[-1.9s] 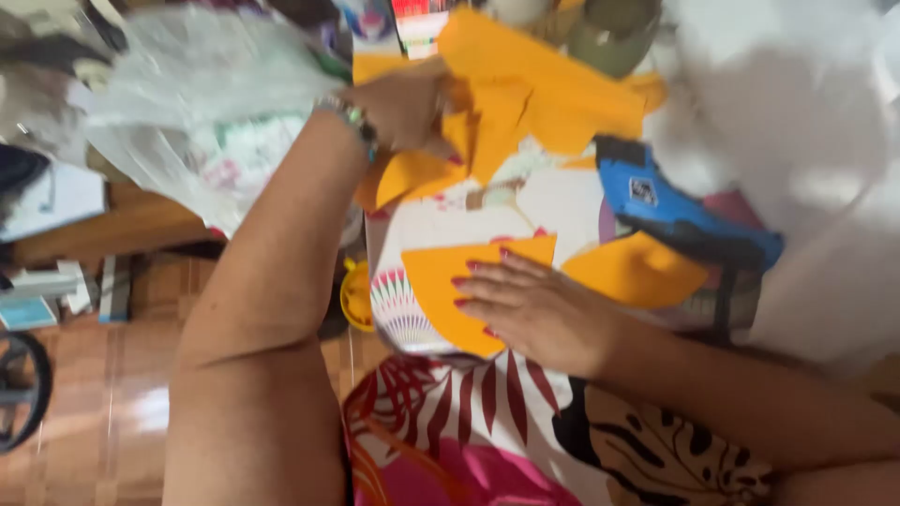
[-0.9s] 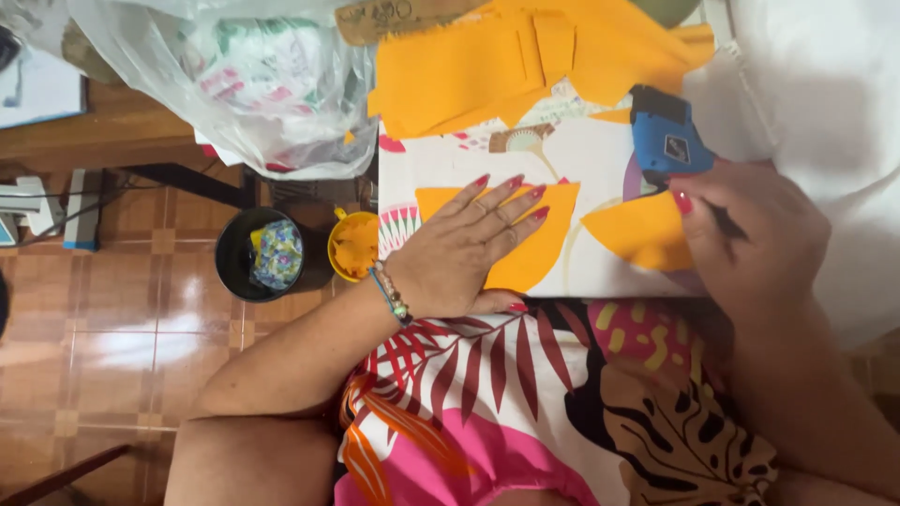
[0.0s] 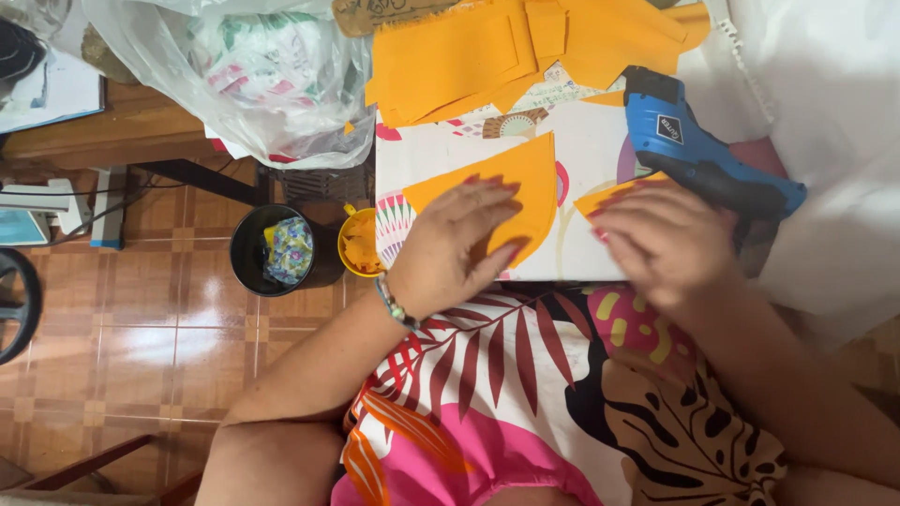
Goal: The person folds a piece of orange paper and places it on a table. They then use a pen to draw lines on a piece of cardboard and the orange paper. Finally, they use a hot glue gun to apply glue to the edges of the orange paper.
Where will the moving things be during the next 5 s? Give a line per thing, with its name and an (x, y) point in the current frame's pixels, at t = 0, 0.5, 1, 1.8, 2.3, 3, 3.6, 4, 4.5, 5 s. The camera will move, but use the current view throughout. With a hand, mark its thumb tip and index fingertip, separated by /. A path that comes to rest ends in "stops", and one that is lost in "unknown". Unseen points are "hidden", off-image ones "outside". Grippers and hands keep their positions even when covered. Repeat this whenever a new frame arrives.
left hand: (522, 246)/(522, 205) (520, 270)/(513, 212) (518, 269)/(511, 212) (506, 250)/(510, 217) (503, 229)/(511, 215) (506, 229)/(510, 207) (497, 229)/(481, 155) (495, 238)/(483, 158) (511, 246)/(509, 175) (508, 243)/(511, 174)
right hand: (606, 229)/(596, 220) (550, 231)/(534, 220) (551, 229)/(535, 219) (546, 223)/(532, 214) (533, 227)/(525, 207) (540, 230)/(529, 222) (537, 232)/(528, 222) (536, 229)/(528, 222) (533, 227)/(524, 221) (536, 236)/(530, 223)

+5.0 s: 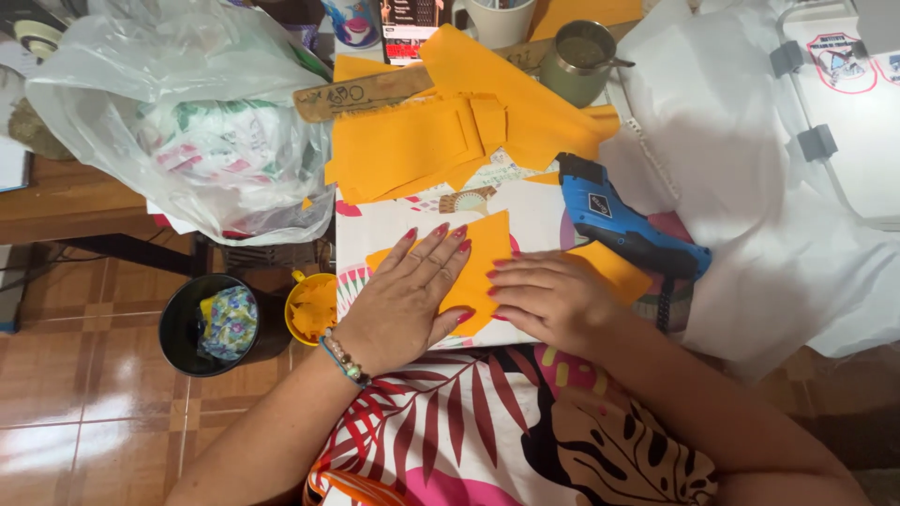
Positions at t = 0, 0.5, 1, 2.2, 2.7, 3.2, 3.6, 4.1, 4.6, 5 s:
large irregular orange scrap: (523, 104) (523, 104) (513, 86) (496, 79) (539, 86) (484, 76) (496, 83) (498, 65) (484, 61) (482, 62)
left hand: (469, 314)/(468, 249) (469, 316)/(468, 252) (463, 319)/(463, 253) (463, 315)/(465, 252) (467, 318)/(466, 253) (464, 317)/(465, 256) (457, 191)/(439, 119) (431, 158)/(419, 110) (457, 176)/(424, 113) (461, 184)/(424, 114)
right hand: (496, 307)/(490, 295) (514, 209)/(511, 200) (394, 77)/(392, 79) (530, 128)/(544, 120) (587, 81)/(577, 80) (514, 115)/(509, 106) (522, 127)/(530, 135) (506, 93)/(510, 96) (499, 110)/(500, 103) (489, 118)/(492, 103)

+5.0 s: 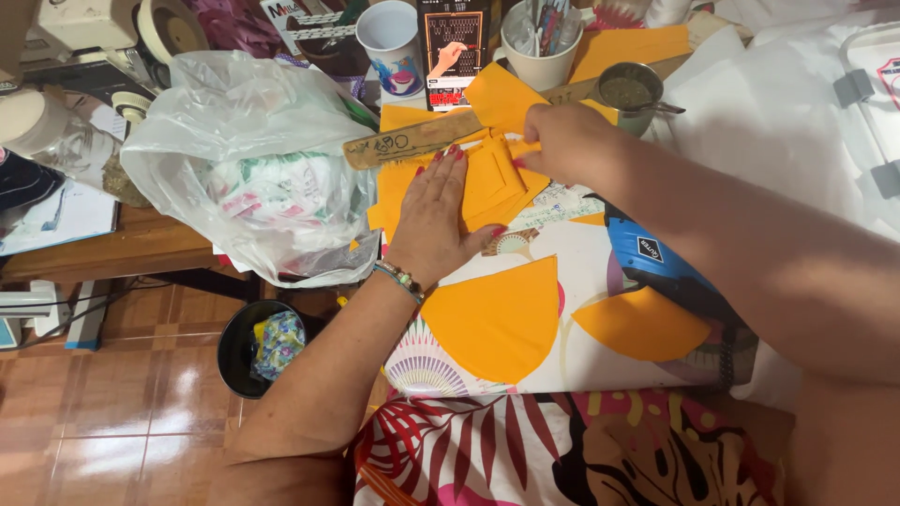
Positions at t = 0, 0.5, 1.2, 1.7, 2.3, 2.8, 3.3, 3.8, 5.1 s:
stack of orange rectangles: (464, 186) (471, 190) (439, 168) (436, 163) (449, 200) stops
large irregular orange scrap: (520, 107) (513, 101) (515, 117) (519, 117) (569, 190) stops
small orange rectangle: hidden hidden hidden hidden (548, 319) (498, 316) (502, 311) stops
left hand: (501, 227)/(463, 159) (501, 224)/(465, 159) (462, 201)/(453, 219) (457, 195)/(449, 212) (498, 258)/(486, 178) (463, 316)/(440, 338) (469, 315)/(457, 329) (467, 316)/(455, 328) (463, 313)/(446, 320)
right hand: (529, 160)/(532, 144) (505, 163)/(500, 146) (521, 189)/(545, 185) (520, 183)/(540, 182) (563, 305)/(534, 264) (527, 311)/(529, 267) (531, 299)/(544, 261) (531, 295)/(549, 265) (532, 296)/(542, 275)

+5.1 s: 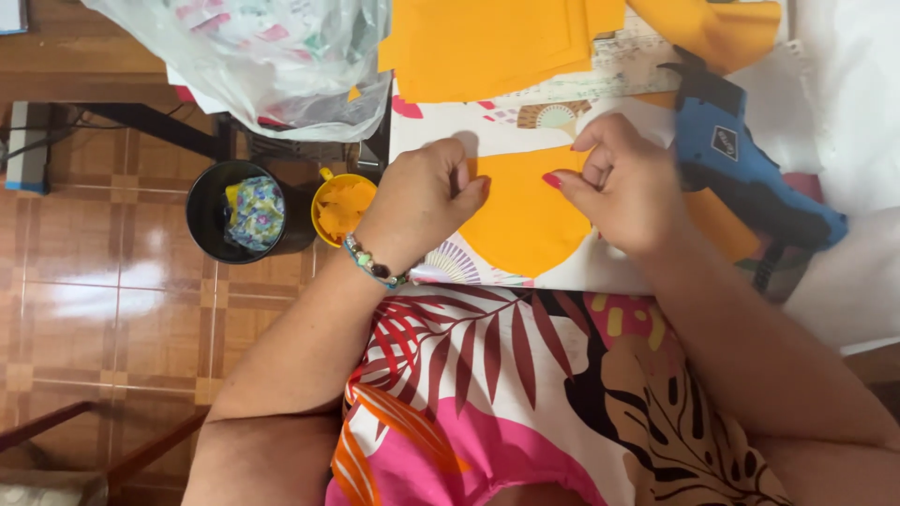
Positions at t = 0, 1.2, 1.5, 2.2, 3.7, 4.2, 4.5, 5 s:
blue and black electric cutter: (745, 169) (745, 169) (745, 169) (745, 169) (785, 160) (795, 140) (796, 149) (796, 149)
small orange rectangle: (529, 186) (522, 190) (527, 188) (521, 186) (555, 176) stops
left hand: (482, 186)/(461, 191) (495, 188)/(451, 173) (494, 183)/(459, 179) (484, 176)/(461, 179) (540, 208)/(563, 181) (544, 205)/(566, 181) (546, 203)/(569, 177) (538, 208)/(557, 178)
right hand: (563, 176)/(580, 153) (556, 177)/(579, 154) (555, 177)/(576, 154) (560, 176)/(573, 152) (691, 181)/(717, 129) (752, 159)/(756, 104) (734, 223)/(717, 182) (671, 247)/(667, 190)

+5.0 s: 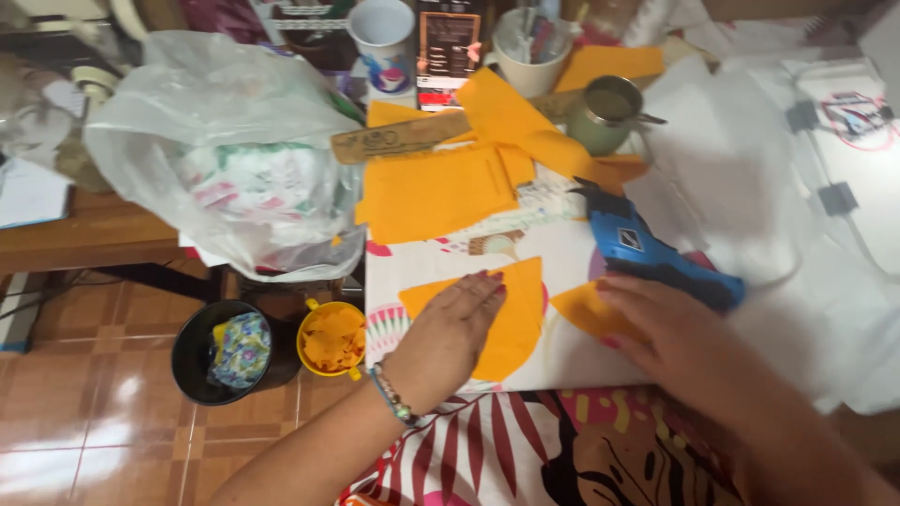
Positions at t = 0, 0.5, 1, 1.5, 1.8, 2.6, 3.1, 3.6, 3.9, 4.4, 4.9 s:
stack of orange rectangles: (439, 194) (439, 194) (439, 194) (439, 194) (439, 194) (439, 194) (439, 194) (439, 194) (421, 189) (426, 170) (419, 197)
blue and black electric cutter: (652, 253) (652, 253) (652, 253) (652, 253) (623, 234) (626, 274) stops
right hand: (611, 339)/(596, 292) (559, 211)/(570, 211) (565, 187)/(542, 174) (598, 207)/(602, 168) (581, 246)/(598, 197) (575, 215)/(579, 188) (542, 181)/(547, 138) (460, 222)/(433, 163) (467, 205)/(427, 176) (461, 182)/(441, 161) (471, 223)/(428, 182)

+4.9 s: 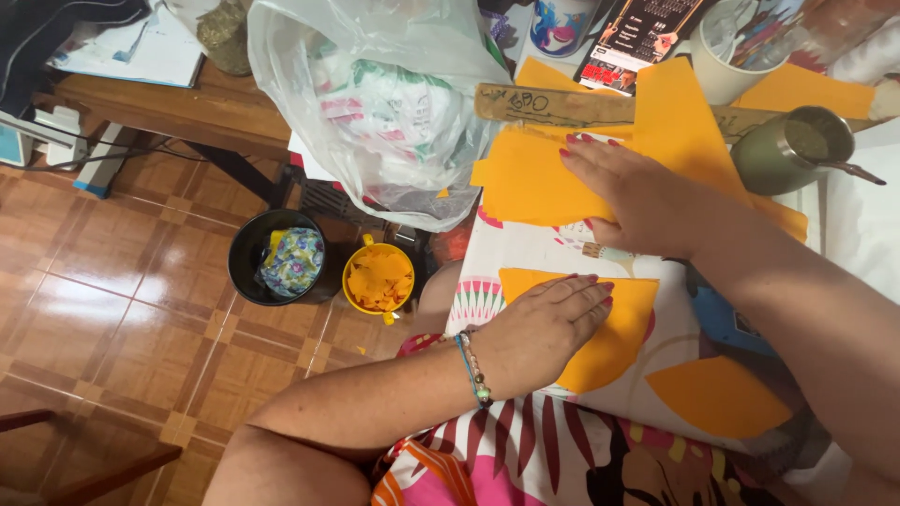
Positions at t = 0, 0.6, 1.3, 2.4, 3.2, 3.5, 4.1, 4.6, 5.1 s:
stack of orange rectangles: (546, 176) (554, 180) (554, 180) (554, 180) (582, 192) (594, 193) (592, 191) (602, 213) (398, 126)
large irregular orange scrap: (686, 141) (686, 141) (689, 143) (705, 185) stops
left hand: (586, 323)/(611, 306) (588, 325)/(609, 307) (584, 329)/(610, 310) (606, 331)/(615, 318) (603, 200)/(598, 149) (614, 198)/(622, 150) (613, 199)/(620, 153) (606, 207)/(658, 195) (425, 112)/(439, 98)
right hand: (594, 221)/(564, 163) (632, 254)/(585, 177) (635, 217)/(602, 157) (621, 293)/(618, 274) (590, 320)/(594, 303) (590, 325)/(593, 308) (588, 326)/(587, 310) (589, 323)/(591, 318) (590, 327)/(589, 321)

